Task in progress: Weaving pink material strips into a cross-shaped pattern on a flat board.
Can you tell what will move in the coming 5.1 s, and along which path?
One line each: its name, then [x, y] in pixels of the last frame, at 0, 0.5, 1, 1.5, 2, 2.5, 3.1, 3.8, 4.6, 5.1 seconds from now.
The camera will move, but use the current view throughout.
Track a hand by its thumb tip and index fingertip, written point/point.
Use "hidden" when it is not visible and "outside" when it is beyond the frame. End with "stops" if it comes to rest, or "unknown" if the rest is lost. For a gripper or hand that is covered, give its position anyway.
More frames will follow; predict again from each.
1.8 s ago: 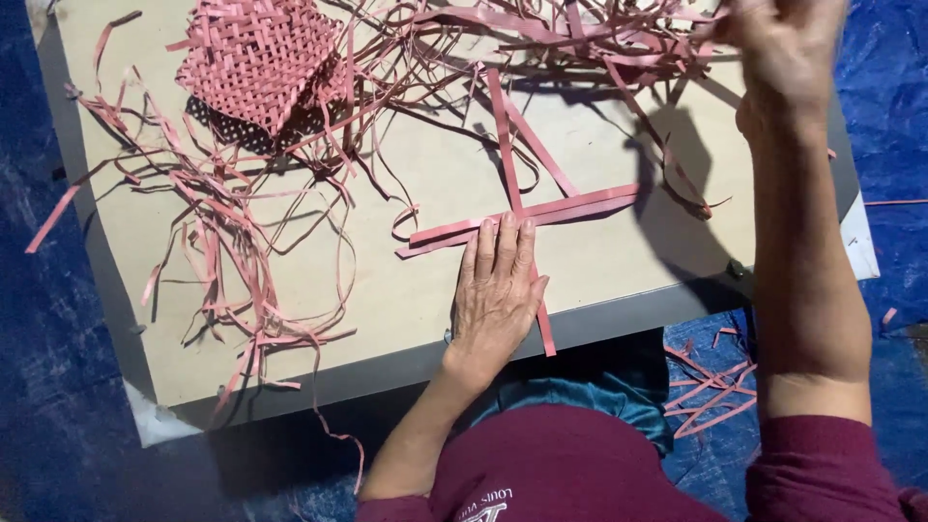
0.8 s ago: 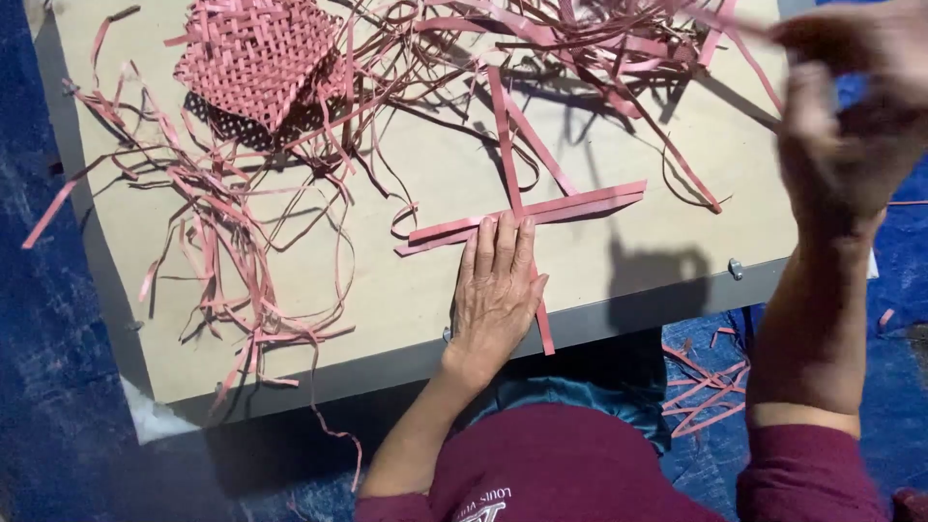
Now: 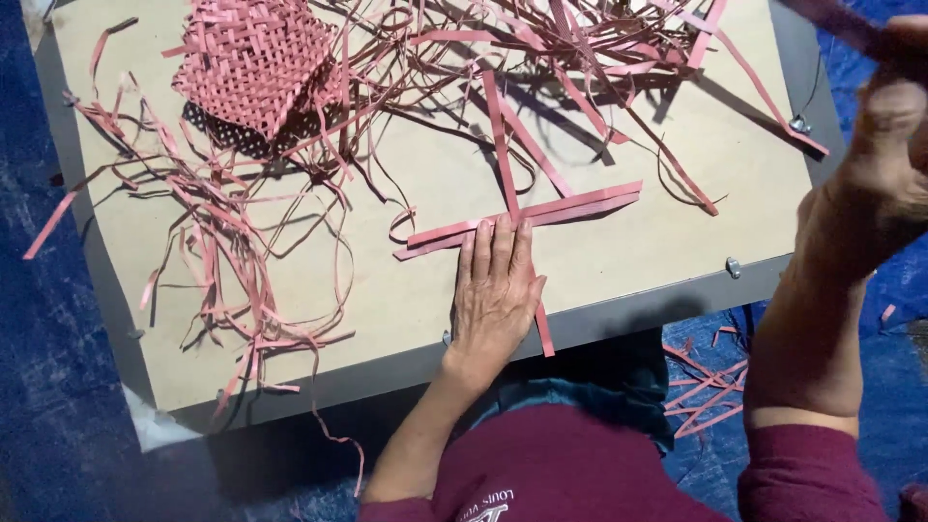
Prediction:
pink strip with curled end: [589, 150] [527, 197] [538, 197] [538, 197] [538, 197] [517, 133] [477, 136] [483, 185] stops
pink flat strip: hidden hidden hidden hidden hidden hidden hidden outside [868, 19] [516, 205]
left hand: [542, 275]/[528, 222] [544, 274]/[530, 220] [544, 275]/[530, 221] [545, 273]/[531, 216] [546, 272]/[532, 216] [544, 274]/[530, 219] [541, 276]/[519, 260] [541, 275]/[532, 219] [543, 271]/[530, 215] [543, 277]/[524, 229]

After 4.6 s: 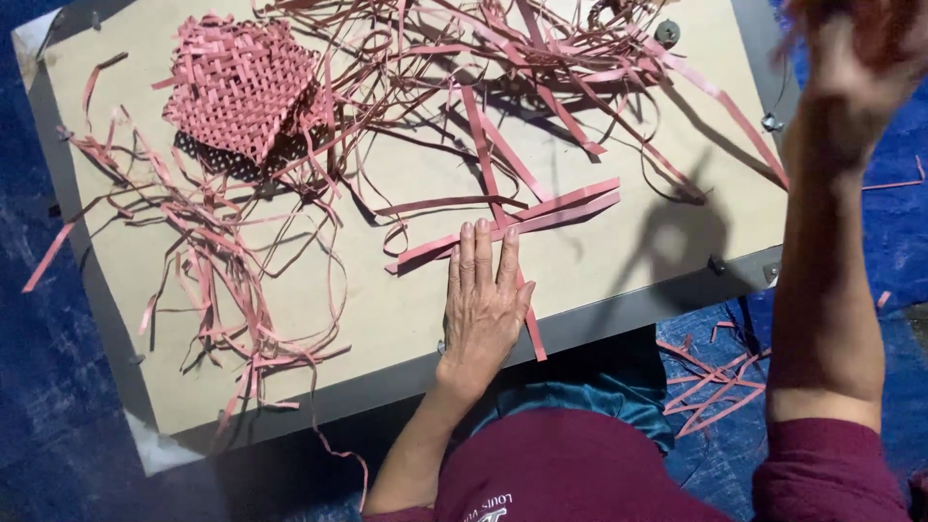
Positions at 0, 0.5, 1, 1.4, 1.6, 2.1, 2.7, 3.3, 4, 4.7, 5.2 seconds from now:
dark pink flat strip: [510, 220] [510, 220] [510, 220] [510, 220] [510, 220] [510, 220] [510, 220] [510, 220] [510, 220] [546, 112] [510, 85]
light pink flat strip: [516, 164] [516, 164] [516, 164] [516, 164] [516, 164] [516, 164] [516, 164] [516, 164] [516, 164] [520, 106] [516, 124]
pink strip with curled end: [467, 200] [467, 200] [448, 243] [450, 235] [446, 247] [502, 134] [502, 166] [504, 171] [504, 171] [528, 118] [488, 76]
pink flat strip: [812, 29] [498, 219] [504, 218] [509, 216] [509, 216] [509, 216] [509, 216] [508, 215] [509, 215] [542, 112] [516, 83]
left hand: [530, 281]/[513, 229] [531, 287]/[508, 241] [530, 285]/[510, 232] [527, 281]/[511, 245] [525, 288]/[502, 284] [532, 285]/[499, 228] [536, 284]/[497, 231] [531, 287]/[496, 232] [533, 285]/[497, 232] [529, 283]/[516, 233] [531, 287]/[518, 235]
right hand: [809, 23]/[812, 12] [524, 210]/[517, 212] [533, 205]/[524, 202] [543, 159]/[524, 146] [473, 192]/[436, 190] [523, 117]/[529, 123] [541, 199]/[543, 188] [561, 202]/[566, 207] [557, 205]/[559, 195] [627, 116]/[627, 118] [579, 114]/[575, 103]

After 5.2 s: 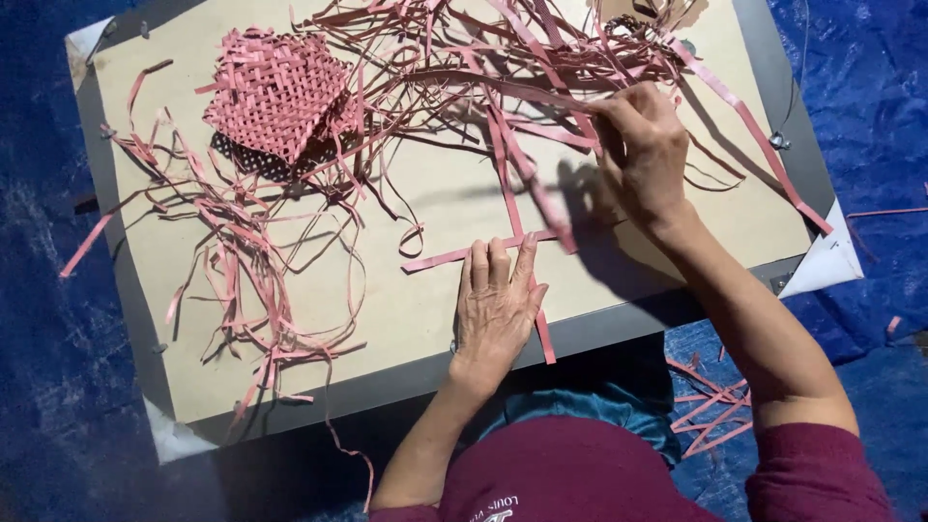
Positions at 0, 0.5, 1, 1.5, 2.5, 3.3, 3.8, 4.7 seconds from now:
dark pink flat strip: [529, 94] [496, 112] [517, 141] [536, 167] [536, 167] [532, 166] [533, 162] [515, 212]
pink strip with curled end: [508, 87] hidden hidden hidden hidden hidden hidden [581, 123]
pink flat strip: [534, 94] [482, 98] [480, 171] [520, 230] stops
left hand: [543, 287]/[531, 237] [537, 294]/[514, 275] [547, 285]/[528, 237] stops
right hand: [592, 124]/[588, 114] [510, 139]/[502, 154] [530, 179]/[533, 193] [583, 219]/[591, 225] [595, 208]/[594, 199] [557, 192]/[556, 176] [571, 191]/[564, 162] [549, 215]/[537, 204]

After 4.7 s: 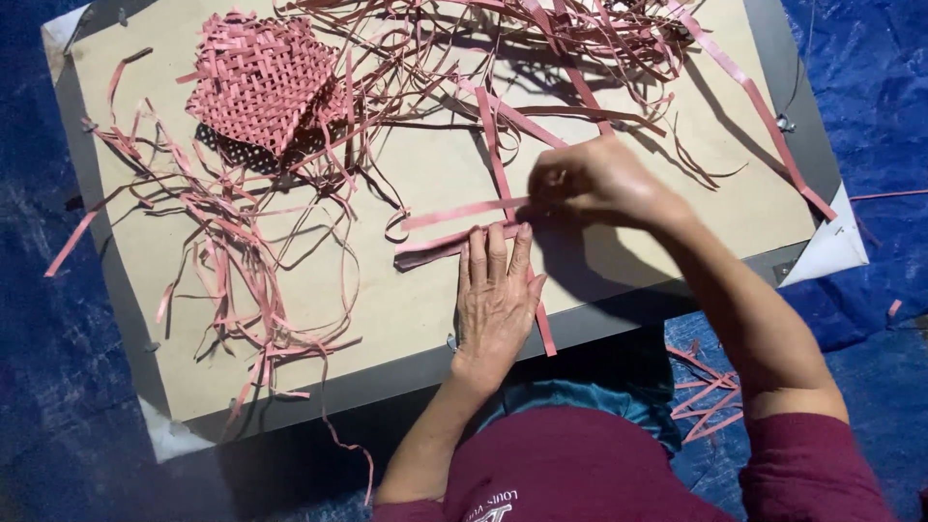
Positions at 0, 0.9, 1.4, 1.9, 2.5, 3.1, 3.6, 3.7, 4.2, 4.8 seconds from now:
glossy pink strip: [576, 80] [576, 80] [576, 80] [576, 80] [576, 80] [576, 80] [573, 72] [588, 63] [649, 102] [588, 215]
right hand: [546, 205]/[533, 194] [603, 137]/[587, 130] [555, 208]/[540, 206] [543, 235]/[528, 216] [545, 239]/[529, 218] [554, 232]/[536, 213] [582, 68]/[600, 88] [596, 56]/[603, 78] [657, 133]/[654, 127] [620, 239]/[621, 240]

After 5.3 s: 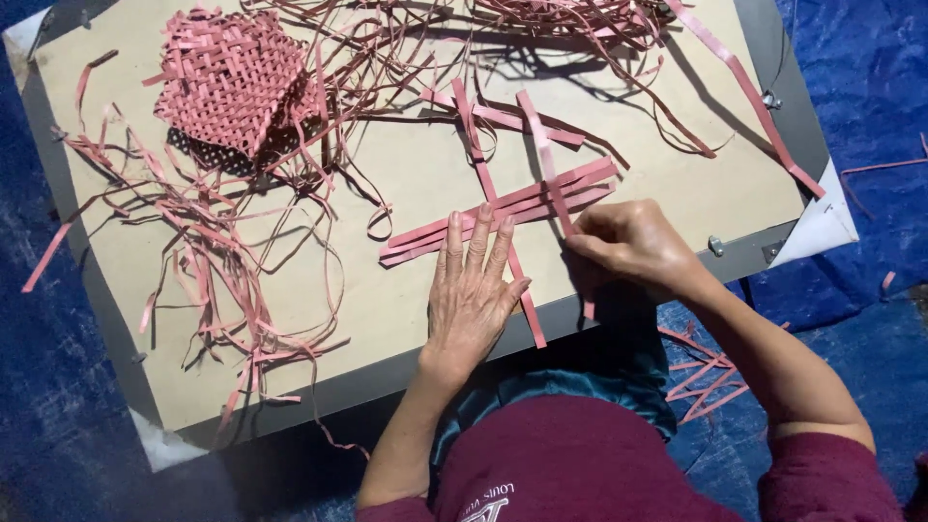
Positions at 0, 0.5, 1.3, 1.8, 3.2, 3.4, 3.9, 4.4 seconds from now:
glossy pink strip: [560, 206] [564, 166] outside hidden hidden hidden hidden hidden
long pink flat strip: hidden hidden hidden hidden [629, 19] outside [528, 162] [556, 200]
tangled bunch of pink strips: [563, 17] [563, 17] [566, 3] outside outside outside [547, 5] [547, 5]
right hand: [565, 247]/[566, 246] [589, 215]/[581, 207] outside outside outside outside [552, 178]/[548, 172] [553, 212]/[553, 178]

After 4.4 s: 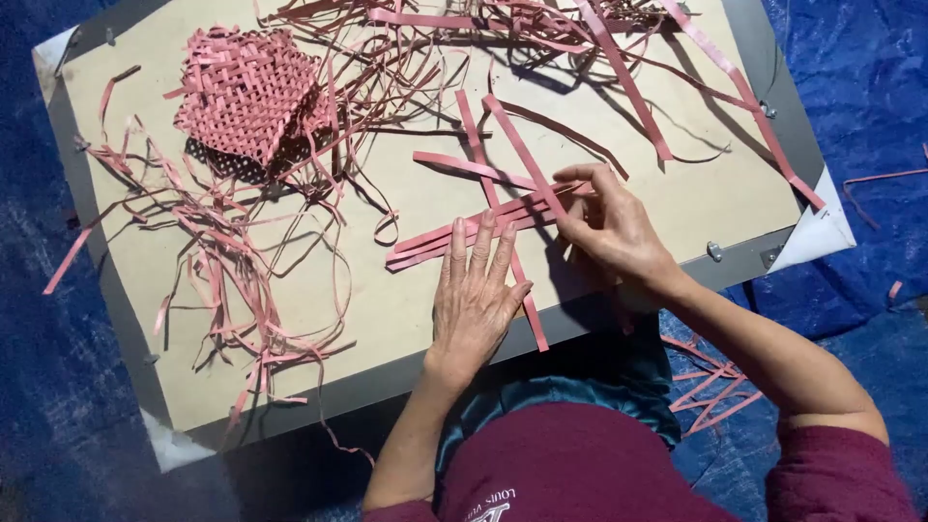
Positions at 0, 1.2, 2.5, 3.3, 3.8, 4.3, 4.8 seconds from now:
light pink flat strip: [496, 174] [599, 93] [592, 182] [569, 203] [552, 219] [525, 228] [525, 232]
long pink flat strip: [555, 206] [582, 25] [592, 52] stops
right hand: [553, 217]/[553, 185] [614, 30]/[615, 39] [602, 170]/[564, 185] [580, 218]/[586, 208] [582, 266]/[565, 237] [547, 251]/[530, 225] [538, 262]/[517, 195]

